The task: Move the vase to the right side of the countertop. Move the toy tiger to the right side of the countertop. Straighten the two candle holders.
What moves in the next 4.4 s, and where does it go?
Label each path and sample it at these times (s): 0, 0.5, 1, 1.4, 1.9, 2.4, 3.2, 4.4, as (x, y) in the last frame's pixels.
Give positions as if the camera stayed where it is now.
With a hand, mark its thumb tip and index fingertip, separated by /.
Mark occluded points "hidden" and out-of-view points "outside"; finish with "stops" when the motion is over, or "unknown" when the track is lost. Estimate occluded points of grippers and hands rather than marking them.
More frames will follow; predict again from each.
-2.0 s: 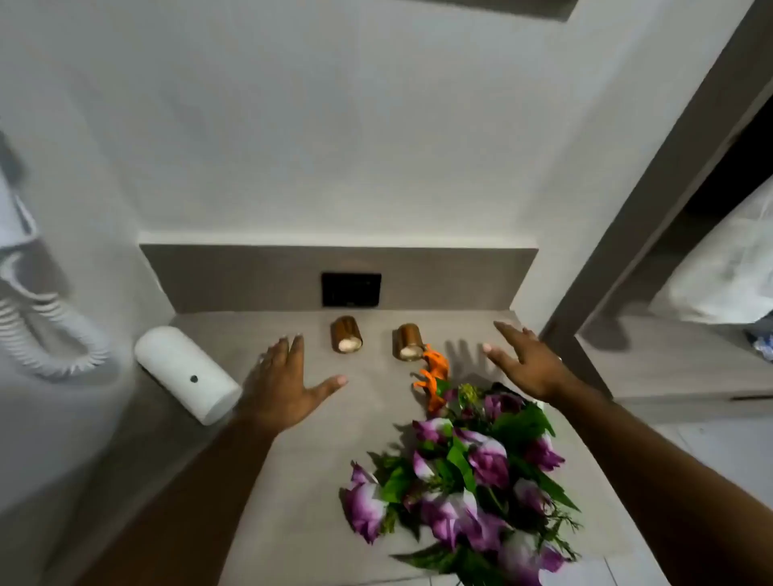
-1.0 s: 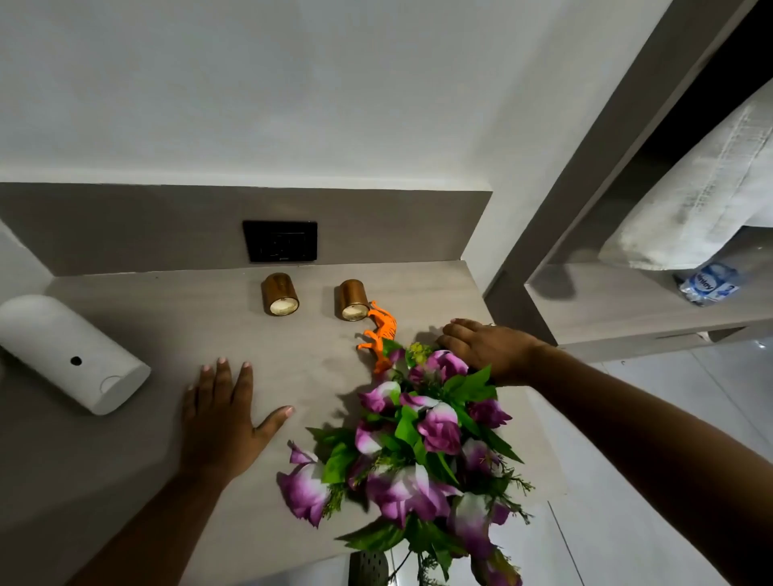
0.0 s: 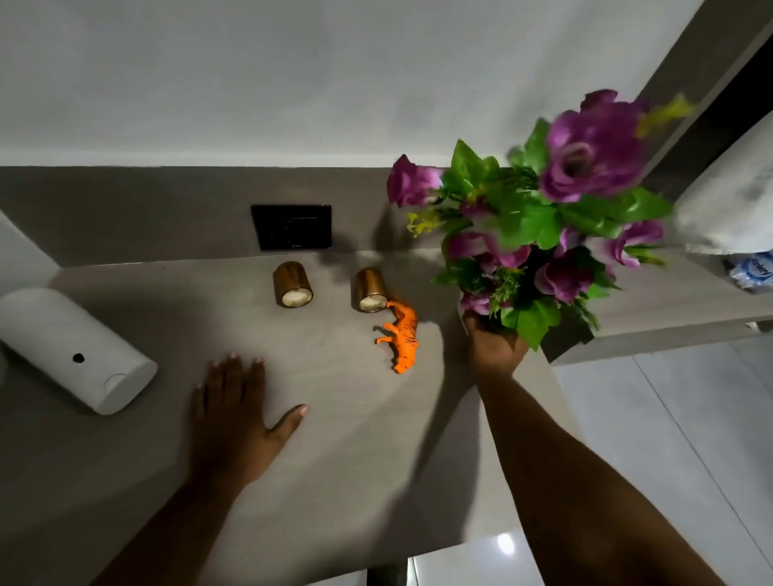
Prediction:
white vase with purple flowers: (531, 248) (509, 242) stops
orange toy tiger: (402, 336) (388, 335) (404, 319) (408, 317) (416, 323) (422, 328) stops
gold candle holder: (292, 284) (292, 284) (292, 284) (292, 284) (294, 284) (278, 278) (253, 282) (249, 281)
gold candle holder: (370, 290) (370, 290) (370, 290) (370, 290) (375, 279) (340, 303) (338, 277) (335, 276)
left hand: (302, 405)/(257, 370) (299, 404)/(255, 359) (297, 404)/(254, 356) (298, 405)/(255, 356) (271, 325)/(285, 272) (264, 321)/(286, 303) (266, 285)/(243, 283) (104, 393)/(117, 349)
right hand: (522, 321)/(503, 295) (410, 321)/(424, 341) (407, 320)/(430, 335) (411, 312)/(427, 325) (372, 313)/(354, 284) (341, 312)/(333, 286) (323, 288)/(343, 272) (274, 393)/(314, 336)

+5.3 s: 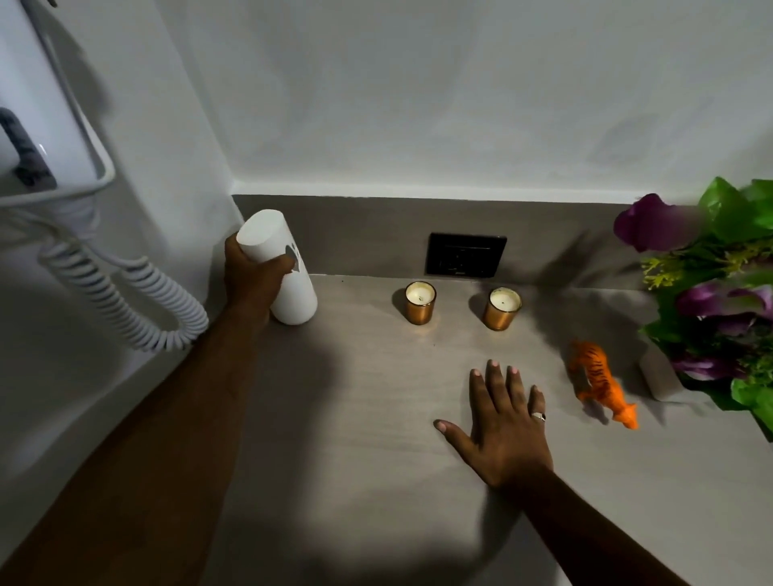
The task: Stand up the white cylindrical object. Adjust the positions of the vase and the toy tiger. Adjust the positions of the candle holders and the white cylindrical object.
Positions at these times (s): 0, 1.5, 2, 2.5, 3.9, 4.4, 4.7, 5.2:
white vase with purple flowers: (719, 308) (719, 308) (771, 262) (732, 209) (715, 209) stops
orange toy tiger: (601, 383) (601, 383) (601, 383) (601, 383) (577, 297) (580, 314) stops
gold candle holder: (419, 302) (419, 302) (419, 302) (419, 302) (419, 302) (419, 302) (420, 302) (424, 284)
gold candle holder: (501, 308) (501, 308) (501, 308) (501, 308) (501, 308) (501, 308) (504, 305) (504, 288)
left hand: (294, 260)/(251, 234) (453, 430)/(411, 378) (455, 428)/(409, 381) (464, 422)/(412, 394) (450, 425)/(407, 379) (440, 396)/(399, 361) (431, 322)/(391, 301) (434, 297)/(408, 284)
right hand: (443, 416)/(476, 365) (656, 430)/(748, 446) (650, 362)/(672, 365) (628, 309)/(675, 309) (570, 302)/(580, 315) (513, 343)/(537, 329) (486, 313)/(526, 299) (487, 292)/(516, 283)

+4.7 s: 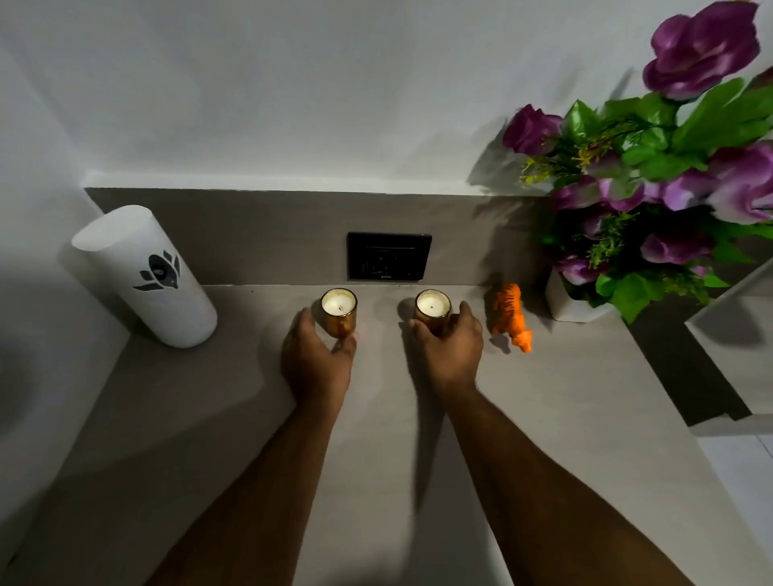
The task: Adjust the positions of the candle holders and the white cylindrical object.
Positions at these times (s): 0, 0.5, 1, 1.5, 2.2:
gold candle holder: (339, 312) (345, 291) stops
gold candle holder: (432, 311) (433, 291) stops
white cylinder with black logo: (149, 277) (149, 277) (149, 277) (149, 277) (155, 253)
left hand: (354, 334)/(308, 313) (358, 305)/(328, 292) (355, 330)/(308, 303) (255, 376)/(170, 354) (209, 278)/(144, 261)
right hand: (414, 320)/(456, 301) (414, 296)/(445, 285) (402, 331)/(452, 307) (371, 430)/(418, 362) (369, 425)/(415, 359)

